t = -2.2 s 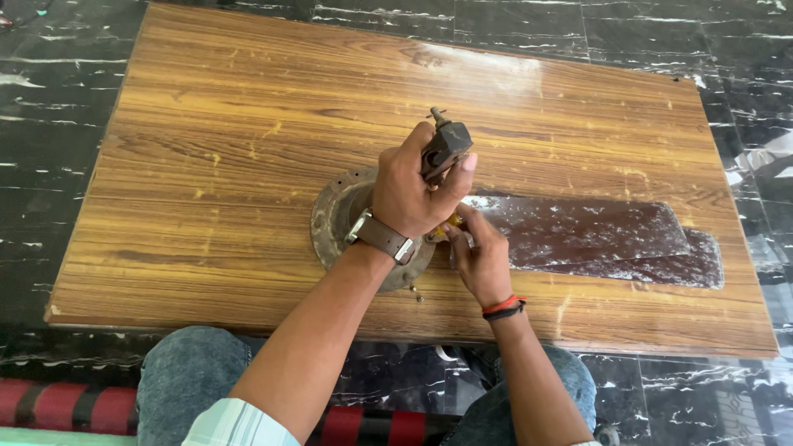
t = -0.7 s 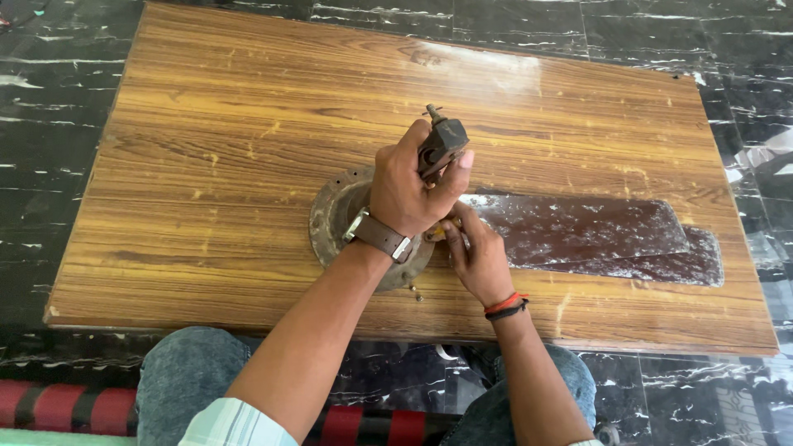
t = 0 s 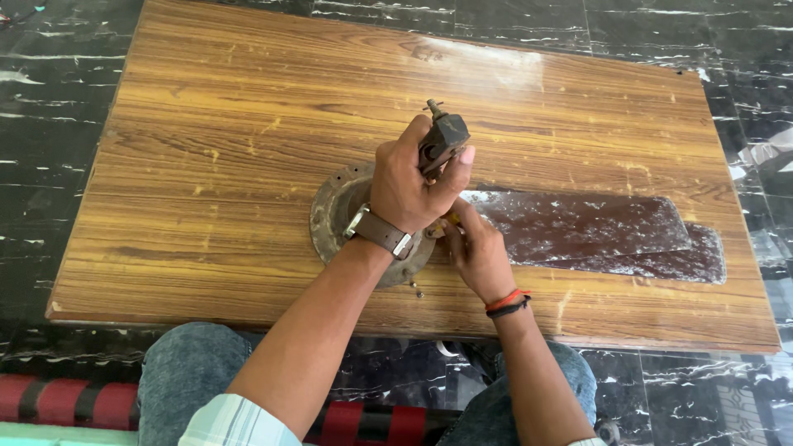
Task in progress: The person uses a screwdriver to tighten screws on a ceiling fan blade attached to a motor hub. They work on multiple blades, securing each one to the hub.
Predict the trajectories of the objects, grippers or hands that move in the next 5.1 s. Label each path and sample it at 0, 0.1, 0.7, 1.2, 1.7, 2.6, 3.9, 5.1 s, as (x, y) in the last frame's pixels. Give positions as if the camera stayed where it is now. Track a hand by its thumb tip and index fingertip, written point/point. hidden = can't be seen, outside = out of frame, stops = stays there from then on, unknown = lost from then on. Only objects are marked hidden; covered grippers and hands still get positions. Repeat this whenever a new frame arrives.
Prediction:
ceiling fan motor hub with downrod: (372, 223) (370, 224) (370, 226) (373, 225) (369, 227) (374, 231) (369, 239) (382, 238)
brown paint-flecked fan blade: (577, 225) (577, 225) (577, 225) (577, 225) (577, 225) (577, 225) (470, 100) (281, 92)
yellow-handled screwdriver: (450, 219) (449, 220) (452, 221) (455, 219) (454, 219) (476, 245) (471, 233) (477, 223)
left hand: (470, 150)/(446, 149) (471, 152)/(448, 148) (465, 152)/(446, 150) (467, 152)/(446, 150) (463, 152)/(445, 147) (454, 144)/(437, 142) (443, 138)/(402, 127) (419, 137)/(401, 141)
right hand: (449, 225)/(449, 200) (444, 224)/(449, 206) (446, 226)/(452, 208) (445, 225)/(453, 204) (444, 221)/(459, 211) (465, 244)/(480, 240) (468, 227)/(468, 222) (475, 213)/(470, 220)

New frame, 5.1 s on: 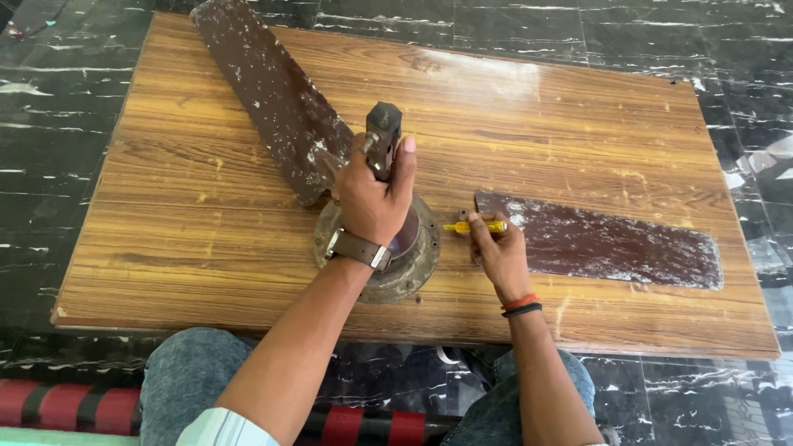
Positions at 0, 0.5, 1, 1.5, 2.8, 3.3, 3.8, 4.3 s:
ceiling fan motor hub with downrod: (377, 243) (372, 243) (373, 242) (367, 238) (371, 245) (375, 248) (379, 260) (376, 256)
brown paint-flecked fan blade: (275, 99) (294, 88) (312, 89) (311, 86) (283, 107) (289, 114) (281, 137) (278, 125)
brown paint-flecked fan blade: (597, 244) (597, 244) (592, 241) (579, 236) (568, 248) (574, 252) (586, 260) (603, 259)
yellow-handled screwdriver: (475, 227) (505, 235) (468, 225) (463, 226) (449, 249) (449, 251) (452, 249) (435, 253)
left hand: (412, 142)/(395, 147) (412, 162)/(409, 167) (424, 165)/(414, 161) (429, 166)/(416, 164) (417, 156)/(408, 154) (435, 160)/(426, 156) (371, 140)/(373, 141) (358, 124)/(358, 138)
right hand: (472, 217)/(468, 224) (506, 208)/(489, 221) (469, 236)/(472, 194) (459, 233)/(462, 203) (449, 260)/(437, 223) (445, 261)/(438, 228) (463, 259)/(449, 225) (414, 255)/(422, 279)

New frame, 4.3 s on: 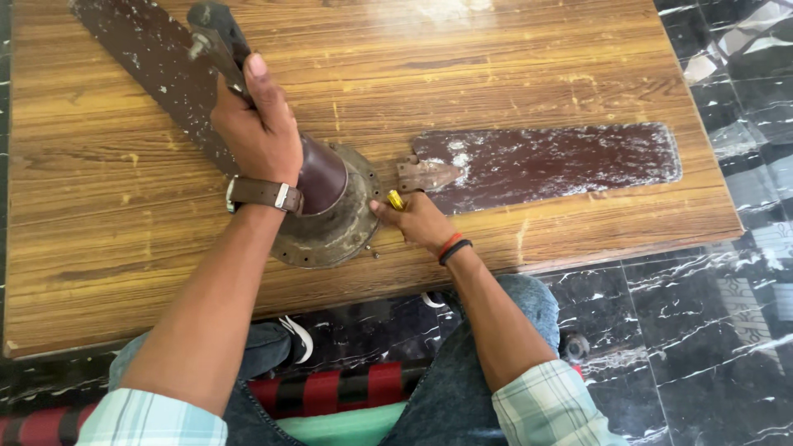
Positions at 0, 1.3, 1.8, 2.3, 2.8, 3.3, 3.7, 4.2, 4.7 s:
ceiling fan motor hub with downrod: (316, 201) (306, 198) (299, 197) (297, 194) stops
brown paint-flecked fan blade: (161, 68) (178, 79) (197, 77) (201, 76) (208, 76) stops
brown paint-flecked fan blade: (545, 165) (545, 165) (536, 169) (497, 169) (492, 166) (486, 166) (479, 167) stops
yellow-handled screwdriver: (395, 199) (412, 183) (430, 182) (407, 189) (397, 194) (396, 191) (394, 230) (386, 249) (417, 180)
small metal screw: (374, 255) (374, 255) (374, 255) (374, 255) (374, 255) (374, 255) (374, 255) (382, 227) (389, 197)
left hand: (257, 62)/(272, 83) (324, 96)/(325, 108) (335, 97)/(337, 104) (357, 98)/(347, 108) (381, 110)/(364, 112) (383, 116)/(365, 115) stops
right hand: (373, 204)/(388, 228) (397, 189)/(412, 186) (431, 196)/(425, 167) (415, 201)/(402, 168) (405, 205)/(394, 172) (399, 203)/(393, 176) (391, 239)/(392, 229) (387, 256)/(392, 243) (401, 195)/(400, 189)

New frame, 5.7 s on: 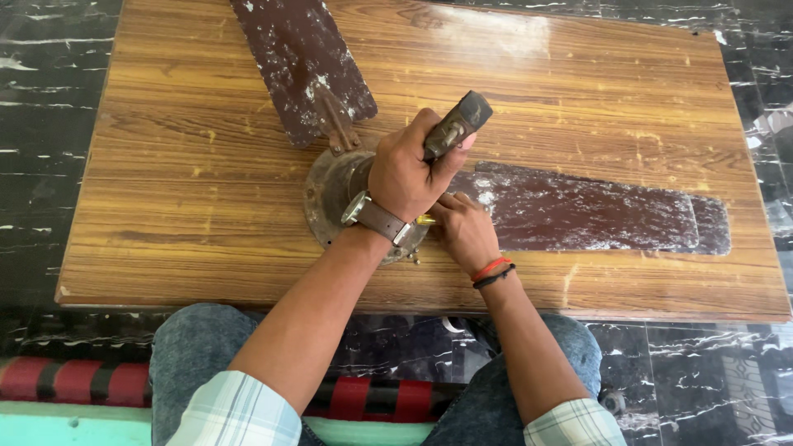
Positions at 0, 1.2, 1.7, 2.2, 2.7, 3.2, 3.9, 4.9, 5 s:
brown paint-flecked fan blade: (304, 64) (307, 63) (303, 55) (303, 49) (302, 51) (303, 48) (307, 53) stops
yellow-handled screwdriver: (425, 221) (436, 214) (439, 213) (438, 215) (439, 215) (440, 215) (439, 214) (442, 212) (451, 202)
left hand: (472, 144)/(445, 139) (475, 145)/(445, 143) (474, 151)/(450, 140) (470, 142)/(445, 140) (466, 141)/(441, 141) (468, 137)/(440, 138) (466, 139)/(444, 141) (462, 132)/(441, 131) (461, 134)/(443, 131)
right hand: (437, 228)/(434, 214) (429, 221)/(433, 209) (431, 217)/(438, 204) (432, 221)/(434, 209) (433, 221)/(437, 207) (433, 220)/(438, 206) (433, 221)/(437, 210) (435, 218)/(437, 206) (443, 208)/(444, 205)

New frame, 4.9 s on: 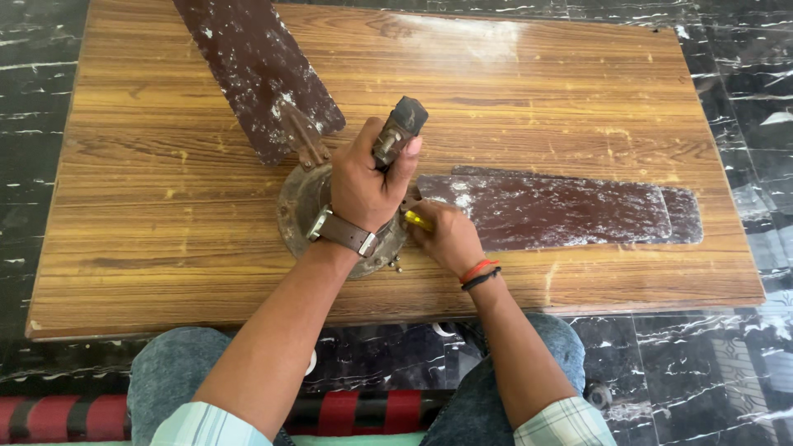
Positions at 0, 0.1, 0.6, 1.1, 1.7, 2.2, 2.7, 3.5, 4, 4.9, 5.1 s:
yellow-handled screwdriver: (416, 219) (425, 209) (438, 198) (459, 189) (435, 210) (428, 217) (401, 263) (420, 229) (433, 199) (412, 210) (411, 208)
small metal screw: (399, 269) (399, 269) (399, 269) (399, 269) (399, 269) (399, 269) hidden hidden (414, 196) hidden hidden
right hand: (410, 225)/(412, 213) (417, 215)/(419, 212) (437, 193)/(434, 190) (447, 188)/(442, 195) (427, 218)/(426, 211) (421, 226)/(418, 215) (400, 272)/(410, 262) (410, 242)/(415, 235) (420, 205)/(421, 202) (412, 221)/(406, 209) (410, 215)/(410, 206)

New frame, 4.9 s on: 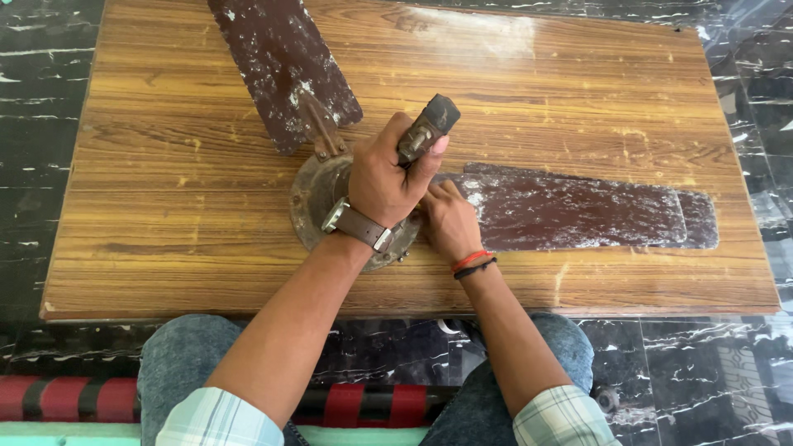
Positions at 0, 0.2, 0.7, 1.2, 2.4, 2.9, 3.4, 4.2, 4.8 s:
brown paint-flecked fan blade: (285, 69) (286, 70) (283, 59) (274, 42) (277, 57) stops
yellow-handled screwdriver: (425, 203) (424, 201) (427, 201) (430, 200) (435, 203) (433, 200) (432, 203) (430, 200) (453, 183)
left hand: (447, 143)/(421, 143) (449, 143)/(424, 142) (462, 153)/(435, 145) (451, 148)/(429, 136) (444, 142)/(421, 138) stops
right hand: (425, 214)/(419, 201) (423, 208)/(423, 198) (417, 197)/(426, 191) (421, 203)/(425, 195) (425, 206)/(426, 193) (426, 205)/(428, 191) (426, 203)/(427, 195) (423, 202)/(426, 191) (460, 170)/(451, 173)

